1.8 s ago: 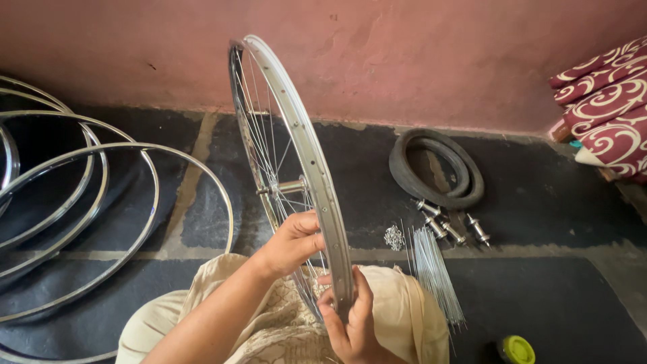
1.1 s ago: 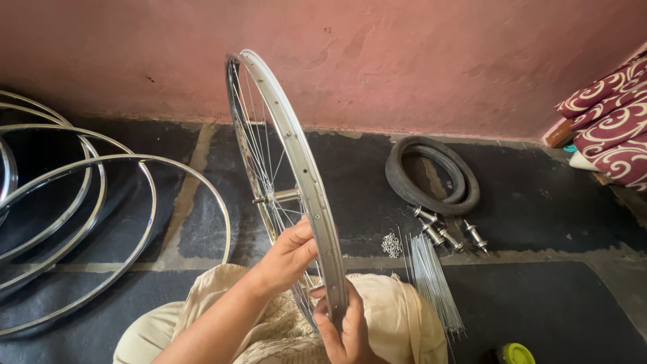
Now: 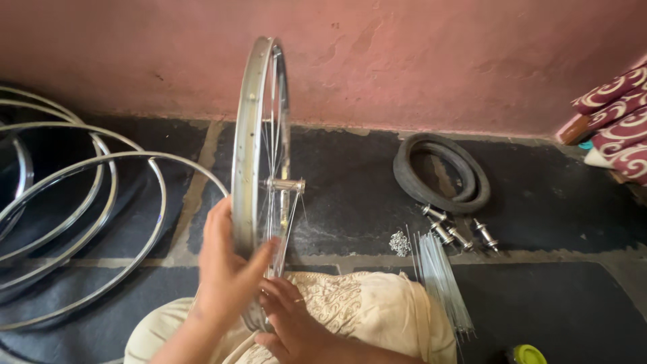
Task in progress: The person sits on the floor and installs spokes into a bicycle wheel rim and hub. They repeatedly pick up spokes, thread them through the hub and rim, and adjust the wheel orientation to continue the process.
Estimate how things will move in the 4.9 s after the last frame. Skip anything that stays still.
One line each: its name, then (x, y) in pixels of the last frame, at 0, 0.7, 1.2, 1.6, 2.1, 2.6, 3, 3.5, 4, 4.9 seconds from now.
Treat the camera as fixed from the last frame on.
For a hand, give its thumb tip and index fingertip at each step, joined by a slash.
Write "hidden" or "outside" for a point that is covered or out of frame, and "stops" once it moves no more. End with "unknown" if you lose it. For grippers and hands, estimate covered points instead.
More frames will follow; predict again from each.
silver bicycle wheel with hub and spokes: (263, 185) (255, 181) (231, 190) (232, 203) (253, 205) (242, 193) (254, 188) (254, 171) (246, 165) (239, 166)
thin metal spoke: hidden hidden hidden hidden hidden hidden (467, 210) (365, 191) (358, 200) (353, 202)
left hand: (269, 244)/(243, 200) (249, 305)/(225, 261) (226, 271)/(196, 207) (213, 309)/(189, 237) (206, 311)/(193, 238) (188, 275)/(165, 198) (192, 249)/(170, 181) (177, 212)/(169, 142) (157, 208)/(145, 129) (151, 211)/(135, 136)
right hand: (264, 334)/(259, 288) (427, 307)/(434, 293) (378, 306)/(379, 296) (375, 307)/(375, 299) (372, 303)/(372, 297) (444, 300)/(445, 300) (470, 263)/(478, 252) (431, 219)/(416, 211) (425, 219)/(409, 217) (415, 218)/(400, 216)

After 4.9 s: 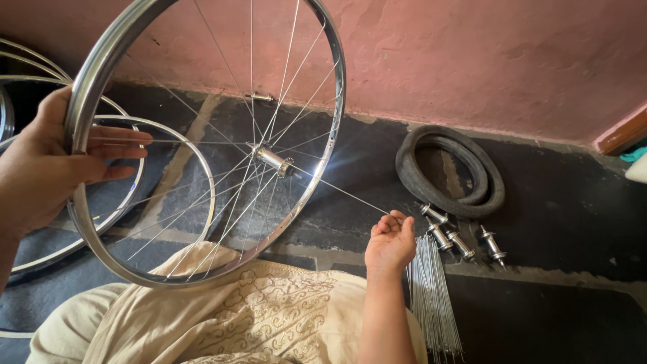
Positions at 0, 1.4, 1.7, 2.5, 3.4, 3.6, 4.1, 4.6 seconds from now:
silver bicycle wheel with hub and spokes: (212, 134) (235, 142) (256, 152) (241, 166) (241, 161) (235, 163) (233, 165) (243, 156)
thin metal spoke: (347, 193) (330, 178) (300, 169) (235, 171) (218, 160) (206, 163) (205, 176) hidden
left hand: (102, 171)/(91, 85) (148, 183)/(147, 107) (182, 188)/(172, 120) (197, 154)/(205, 157) (202, 150)/(174, 164) (187, 148)/(189, 144) (187, 175)/(207, 176) (166, 223)/(187, 203)
right hand: (413, 218)/(397, 214) (379, 185)/(371, 184) (307, 173)/(325, 161) (295, 189)/(318, 174) (295, 185)/(306, 174) (294, 187)/(305, 174) (293, 189)/(303, 175) (299, 185)/(290, 170)

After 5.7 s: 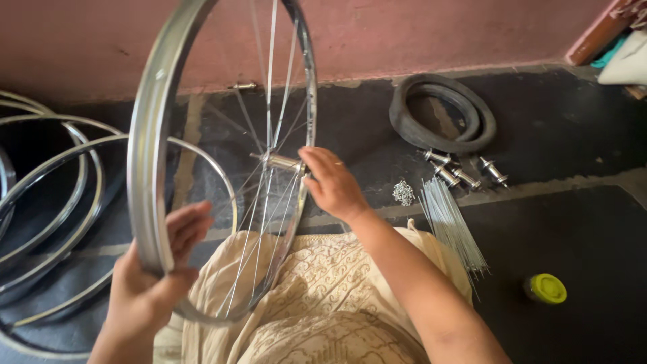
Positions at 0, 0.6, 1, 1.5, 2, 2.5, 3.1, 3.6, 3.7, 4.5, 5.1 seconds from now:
silver bicycle wheel with hub and spokes: (231, 147) (208, 146) (205, 145) (230, 156) (248, 153) (289, 142) (291, 143) (282, 141) (284, 143) stops
left hand: (193, 273)/(189, 209) (178, 294)/(170, 230) (178, 297)/(175, 226) (213, 291)/(209, 234) (240, 268)/(240, 229) (352, 236)/(342, 188) (352, 218)/(356, 213) (325, 212)/(329, 209) (326, 211)/(331, 209) (336, 206)/(341, 199) (337, 205)/(341, 199)
right hand: (307, 178)/(305, 153) (405, 208)/(402, 206) (405, 207)/(403, 205) (401, 196)/(400, 199) (387, 182)/(390, 179) (323, 280)/(323, 275) (325, 292)/(324, 285) (329, 291)/(328, 284) (343, 283)/(343, 275) (345, 213)/(346, 204) (343, 223)/(341, 211)

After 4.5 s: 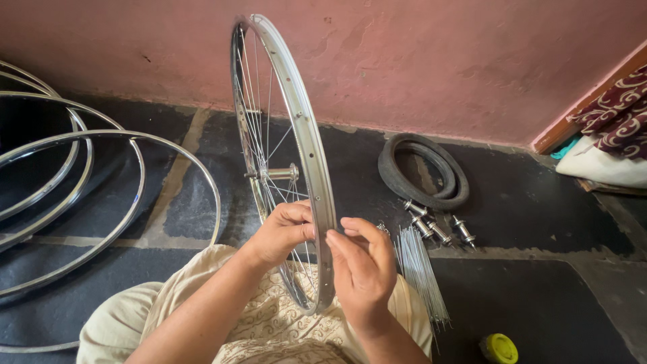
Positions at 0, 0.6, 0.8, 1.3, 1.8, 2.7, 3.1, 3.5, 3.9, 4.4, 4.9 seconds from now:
silver bicycle wheel with hub and spokes: (283, 169) (282, 169) (281, 170) (281, 170) (283, 170) (281, 167) (280, 167) (254, 153) (233, 162) (216, 163) (202, 158)
left hand: (319, 233)/(325, 228) (320, 233)/(325, 228) (318, 240)/(326, 230) (320, 235)/(331, 235) (325, 237)/(333, 243) (312, 239)/(320, 234) (313, 229)/(316, 246) (255, 220)/(231, 174) (217, 220)/(173, 172) (159, 285)/(130, 215) (138, 276)/(105, 208)
right hand: (328, 239)/(331, 230) (325, 248)/(326, 236) (325, 264)/(326, 240) (328, 268)/(330, 243) (314, 287)/(349, 253) (303, 287)/(330, 252) (294, 288)/(318, 248) (232, 277)/(248, 228) (215, 335)/(207, 292) (416, 278)/(417, 267) (422, 297)/(424, 300)

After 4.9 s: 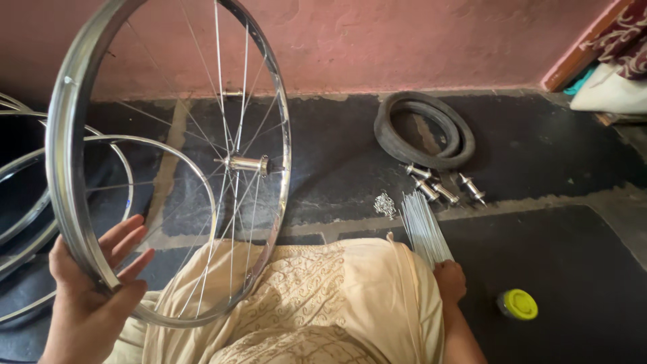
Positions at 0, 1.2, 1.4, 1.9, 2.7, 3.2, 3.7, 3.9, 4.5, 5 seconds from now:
silver bicycle wheel with hub and spokes: (180, 154) (193, 153) (180, 150) (177, 152) (191, 153) (234, 164) (235, 171) (226, 173) (229, 173) (221, 173)
thin metal spoke: hidden (338, 156) (339, 167) (334, 172) (322, 172) (277, 158) (279, 166) (263, 167) (214, 133) (217, 123)
left hand: (137, 283)/(86, 222) (130, 241)/(70, 180) (109, 246)/(50, 179) (114, 255)/(65, 195) (128, 261)/(78, 192) (213, 263)/(159, 215) (221, 158)/(220, 155) (206, 153)/(208, 152) (165, 94)/(158, 98) (195, 72)/(193, 65)
right hand: (436, 260)/(438, 262) (407, 174)/(395, 173) (411, 177)/(396, 179) (399, 177)/(385, 178) (370, 177)/(358, 177) (287, 156)/(304, 144) (282, 169)/(306, 150) (285, 172)/(309, 154) (278, 173)/(286, 157) (274, 172)/(282, 155)

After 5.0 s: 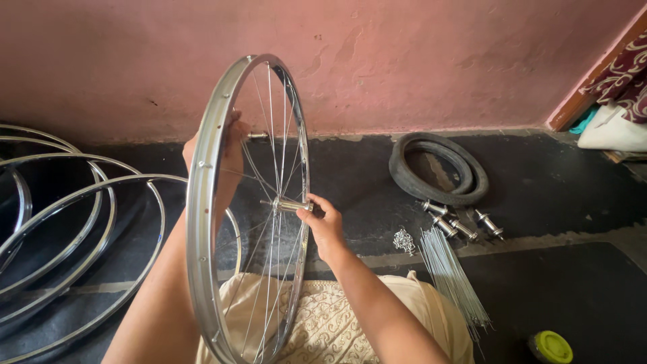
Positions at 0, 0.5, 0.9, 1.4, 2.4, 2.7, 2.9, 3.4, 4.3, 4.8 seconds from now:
silver bicycle wheel with hub and spokes: (250, 209) (257, 206) (248, 202) (258, 200) (204, 195) (245, 194) (266, 190) (305, 190) (304, 192) (298, 194)
thin metal spoke: (253, 165) (241, 184) hidden hidden hidden hidden hidden hidden hidden hidden
left hand: (237, 122)/(235, 115) (209, 180)/(218, 177) (174, 275)/(201, 230) (250, 312)/(251, 270) (172, 350)/(187, 331) (225, 346)/(233, 305) (259, 309)/(262, 264) (362, 272)/(357, 242) (339, 260)/(342, 257) (350, 278)/(354, 275)
right hand: (296, 208)/(304, 192) (297, 207)/(305, 189) (310, 207)/(303, 201) (318, 210)/(307, 193) (393, 246)/(394, 246) (394, 238)/(393, 239) (384, 229)/(383, 230) (324, 338)/(326, 332) (341, 355)/(337, 345) (374, 327)/(374, 320)

